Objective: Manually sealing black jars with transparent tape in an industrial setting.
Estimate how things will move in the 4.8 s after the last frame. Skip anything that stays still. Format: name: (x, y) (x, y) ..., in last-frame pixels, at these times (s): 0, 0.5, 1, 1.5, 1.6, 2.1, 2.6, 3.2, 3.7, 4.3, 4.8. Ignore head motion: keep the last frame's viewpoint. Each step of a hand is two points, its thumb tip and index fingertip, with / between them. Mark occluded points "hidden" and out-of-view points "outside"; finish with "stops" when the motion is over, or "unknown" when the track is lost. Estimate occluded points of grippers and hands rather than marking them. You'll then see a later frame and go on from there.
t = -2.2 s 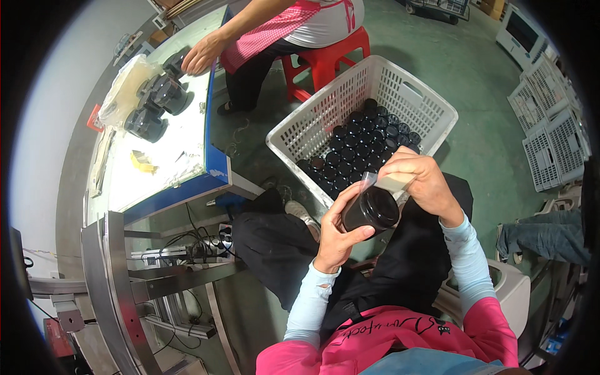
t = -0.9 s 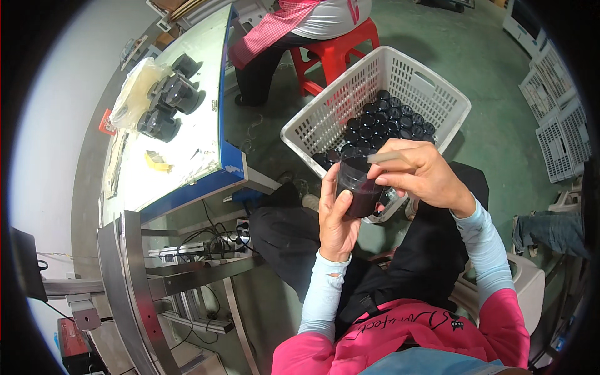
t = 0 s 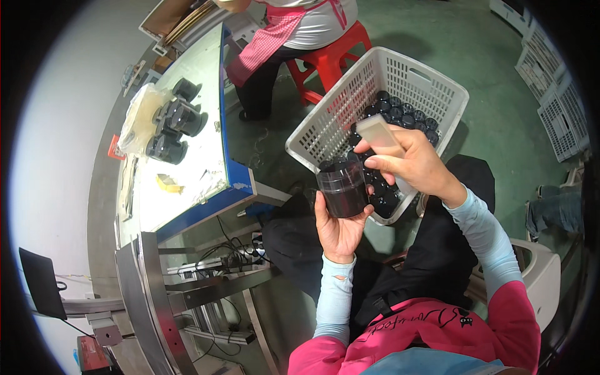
black jar: (343, 189) (347, 189) (339, 187) (338, 186) (338, 186) (337, 185) (336, 182) (203, 148) (185, 147) stops
stack of clear sealing bands: (382, 139) (378, 146) (385, 144) (380, 144) (379, 145) (383, 142) (383, 143) (443, 116) (447, 121) (450, 130) (444, 129)
left hand: (315, 190)/(343, 169) (319, 193)/(343, 169) (345, 190)/(313, 172) (342, 190)/(313, 171) (343, 189)/(315, 171) (354, 186)/(310, 171) (352, 184)/(313, 170) (207, 152)/(205, 138) (202, 145)/(186, 147) (184, 174)/(171, 176) (359, 169)/(353, 163)
right hand: (369, 163)/(361, 153) (366, 162)/(361, 159) (372, 156)/(363, 153) (363, 164)/(366, 167) (363, 164)/(365, 166) (366, 162)/(367, 156) (365, 160)/(366, 156) (427, 123)/(421, 118) (434, 124)/(430, 121) (436, 128)/(430, 121) (440, 130)/(432, 130)

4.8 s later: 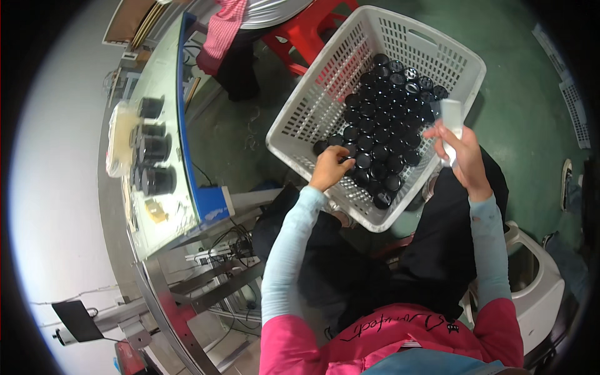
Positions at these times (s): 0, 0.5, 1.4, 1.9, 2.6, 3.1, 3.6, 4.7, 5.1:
black jar: hidden hidden (366, 165) (351, 221) (365, 246) (362, 254) (357, 245) (334, 223) (332, 226)
stack of clear sealing bands: (452, 124) (481, 137) (409, 138) (405, 180) (389, 186) (391, 181) (389, 193) (371, 203) (365, 200)
left hand: (351, 161)/(345, 152) (337, 153)/(335, 140) (368, 184)/(357, 142) (332, 235)/(345, 193) (365, 277)/(355, 205) (356, 285)/(354, 206) (351, 271)/(353, 209) (316, 241)/(329, 192) (317, 243)/(327, 197)
right hand: (446, 126)/(437, 123) (467, 142)/(467, 148) (401, 146)/(400, 152) (391, 190)/(386, 193) (370, 203)/(370, 196) (372, 201)/(371, 191) (370, 210)/(373, 206) (349, 220)/(349, 215) (343, 218)/(346, 215)

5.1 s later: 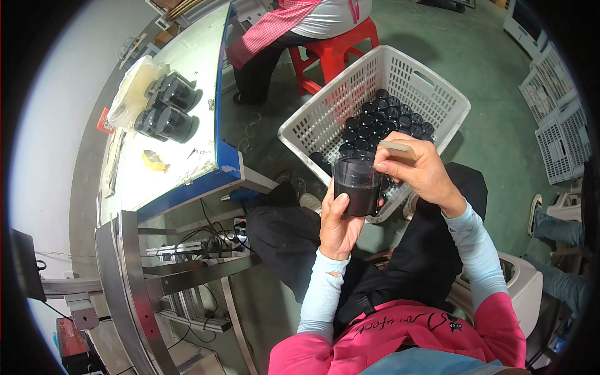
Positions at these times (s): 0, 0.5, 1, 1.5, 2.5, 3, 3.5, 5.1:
black jar: (357, 186) (355, 188) (349, 183) (336, 184) (339, 179) (340, 177) (341, 174) (205, 64)
stack of clear sealing bands: (398, 151) (398, 151) (404, 136) (401, 142) (377, 147) (376, 145) (378, 141) (437, 138)
left hand: (347, 194)/(352, 164) (345, 194)/(351, 163) (353, 195)/(326, 158) (360, 192)/(312, 166) (320, 188)/(329, 163) (331, 186)/(327, 161) (331, 183)/(326, 159) (219, 64)/(201, 70)
right hand: (379, 165)/(380, 165) (378, 166)/(377, 165) (385, 159)/(379, 144) (380, 163)/(372, 145) (357, 173)/(351, 146) (353, 171)/(352, 142) (353, 169)/(352, 140) (429, 138)/(422, 132)

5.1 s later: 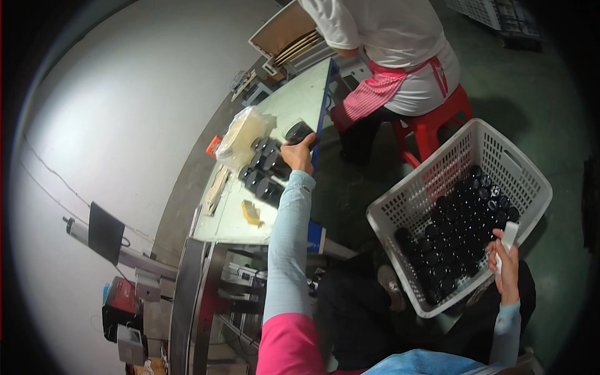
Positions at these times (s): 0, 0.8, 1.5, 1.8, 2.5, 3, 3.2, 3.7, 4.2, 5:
black jar: (301, 135) (286, 125) (291, 123) stops
black jar: hidden hidden hidden hidden (426, 232) (453, 262) (444, 272) (389, 301) (408, 324) (394, 322)
stack of clear sealing bands: (507, 240) (500, 241) (504, 242) (516, 254) (510, 249) (474, 244) (469, 256) (468, 277) (447, 282) (449, 274)
left hand: (314, 136)/(299, 137) (292, 127)/(284, 137) (413, 224)/(413, 209) (426, 245)/(423, 232) (432, 236)/(421, 223) (450, 277)/(459, 237) (453, 300)/(441, 243) (387, 327)/(403, 282) (399, 351)/(423, 300) (374, 341)/(413, 307)
right hand: (498, 239)/(495, 230) (489, 249)/(487, 241) (499, 240)/(489, 240) (504, 256)/(497, 260) (496, 254)/(489, 259) (472, 251)/(461, 244) (472, 260)/(450, 257) (464, 280)/(453, 267) (427, 292)/(435, 286) (436, 283)/(435, 283)

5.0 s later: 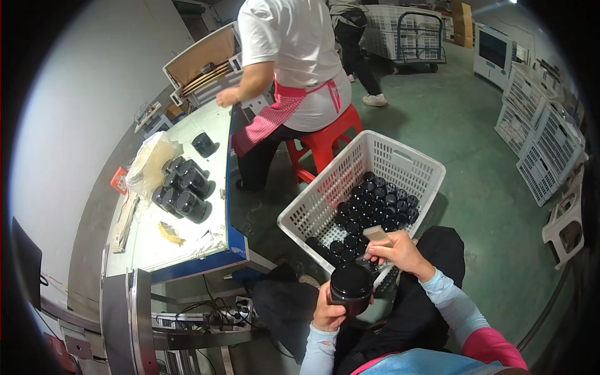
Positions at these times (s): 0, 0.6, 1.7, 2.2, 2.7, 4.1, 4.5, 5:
black jar: (351, 288) (348, 282) (356, 284) (353, 279) (342, 269) (341, 278) (341, 272) (336, 269)
stack of clear sealing bands: (378, 238) (372, 251) (386, 231) (371, 244) (377, 230) (368, 220) (367, 222) (368, 227)
left hand: (343, 308)/(360, 272) (346, 298)/(351, 265) (356, 306)/(356, 255) (363, 298)/(340, 249) (355, 284)/(334, 246) (342, 294)/(325, 244) (348, 291)/(329, 246) (344, 282)/(326, 246)
right hand: (370, 249)/(368, 251) (365, 262)/(355, 250) (375, 248)/(362, 237) (363, 260)/(348, 243) (367, 248)/(359, 231) (357, 234)/(357, 243) (358, 237)/(356, 246) (354, 246)/(353, 245)

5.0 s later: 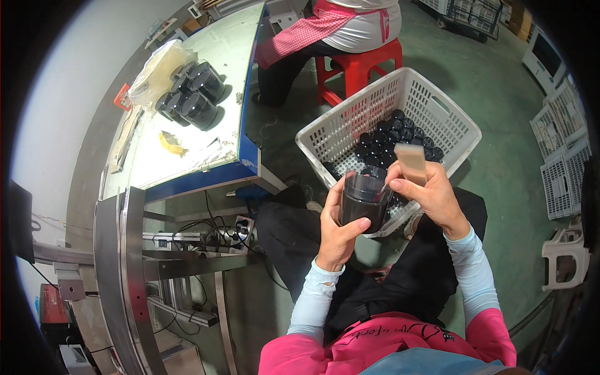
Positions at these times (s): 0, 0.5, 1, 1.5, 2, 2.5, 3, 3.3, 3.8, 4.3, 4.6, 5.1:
stack of clear sealing bands: (412, 164) (409, 161) (403, 167) (405, 165) (401, 166) (402, 171) (399, 175) (399, 175) (405, 167) (404, 173) (407, 170) (395, 186)
left hand: (371, 222)/(354, 174) (369, 222)/(351, 180) (368, 224)/(352, 181) (372, 222)/(342, 178) (375, 217)/(339, 177) (375, 216)/(342, 179) (373, 215)/(346, 180) (373, 214)/(346, 179) (372, 216)/(344, 180) (375, 216)/(347, 181) (379, 215)/(344, 183) (381, 211)/(338, 183)
right hand: (393, 182)/(390, 180) (388, 182)/(389, 183) (386, 186)/(390, 188) (381, 194)/(375, 158) (376, 195)/(371, 162) (384, 182)/(376, 169) (383, 184)/(378, 177) (383, 184)/(380, 179) (387, 181)/(385, 179) (387, 185)/(386, 183) (389, 182)/(387, 179) (383, 184)/(380, 180)

